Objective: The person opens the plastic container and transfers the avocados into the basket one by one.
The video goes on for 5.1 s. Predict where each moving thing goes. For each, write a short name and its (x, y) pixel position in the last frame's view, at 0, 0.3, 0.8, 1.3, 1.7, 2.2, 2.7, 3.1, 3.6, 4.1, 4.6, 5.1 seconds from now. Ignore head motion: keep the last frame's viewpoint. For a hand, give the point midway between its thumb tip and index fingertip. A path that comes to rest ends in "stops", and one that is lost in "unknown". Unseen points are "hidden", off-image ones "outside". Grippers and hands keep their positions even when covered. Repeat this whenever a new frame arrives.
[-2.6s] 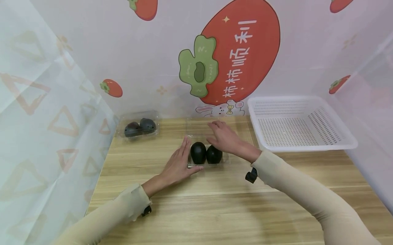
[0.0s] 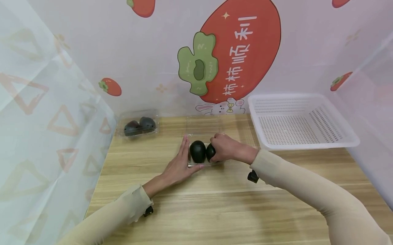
dark green avocado: (212, 152) (212, 152) (212, 152) (212, 150) (211, 148) (213, 147) (216, 144) (220, 140) (226, 134) (234, 126) (245, 114) (254, 106)
right hand: (212, 155) (211, 156) (212, 156) (211, 156) (209, 150) (210, 147) (212, 144) (216, 140) (222, 135) (230, 127) (240, 116) (249, 108)

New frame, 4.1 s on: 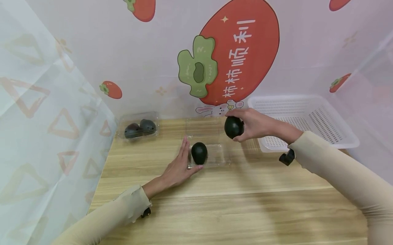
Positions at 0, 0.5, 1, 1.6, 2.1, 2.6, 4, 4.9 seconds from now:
dark green avocado: (234, 127) (244, 116) (253, 108) (267, 103) (271, 104) (271, 108) (269, 115) (267, 120)
right hand: (230, 129) (240, 118) (249, 110) (263, 103) (267, 104) (268, 109) (267, 118) (266, 123)

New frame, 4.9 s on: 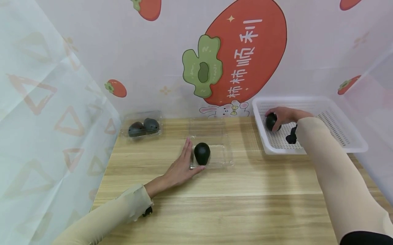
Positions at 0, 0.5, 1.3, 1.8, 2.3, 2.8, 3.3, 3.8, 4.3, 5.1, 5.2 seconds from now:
right hand: (271, 125) (271, 125) (272, 121) (273, 115) (274, 110) (272, 109) (261, 112) (247, 116) (235, 123) (220, 136) (218, 137)

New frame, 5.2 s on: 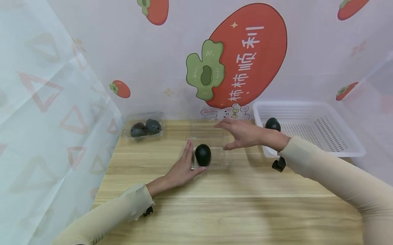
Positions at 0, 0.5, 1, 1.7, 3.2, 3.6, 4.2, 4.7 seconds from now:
right hand: (219, 139) (211, 147) (206, 153) (203, 156) (199, 155) stops

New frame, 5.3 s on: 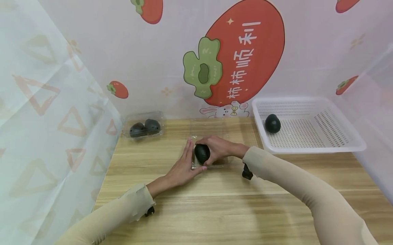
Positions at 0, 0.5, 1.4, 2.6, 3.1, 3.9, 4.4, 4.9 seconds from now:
dark green avocado: (202, 153) (203, 153) (206, 149) (215, 137) (223, 129) (236, 118) (244, 115) (254, 110)
right hand: (199, 156) (200, 154) (203, 151) (212, 139) (220, 132) (233, 120) (240, 116) (249, 112)

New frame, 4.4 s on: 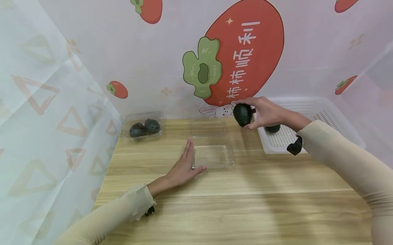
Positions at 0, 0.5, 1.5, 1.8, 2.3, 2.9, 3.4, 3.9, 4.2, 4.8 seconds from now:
dark green avocado: (243, 114) (253, 110) (270, 103) (275, 102) (281, 103) (287, 105) (288, 109) (288, 113) (287, 115) (287, 119)
right hand: (240, 116) (248, 112) (268, 105) (273, 104) (279, 104) (284, 106) (287, 110) (288, 115) (287, 117) (287, 121)

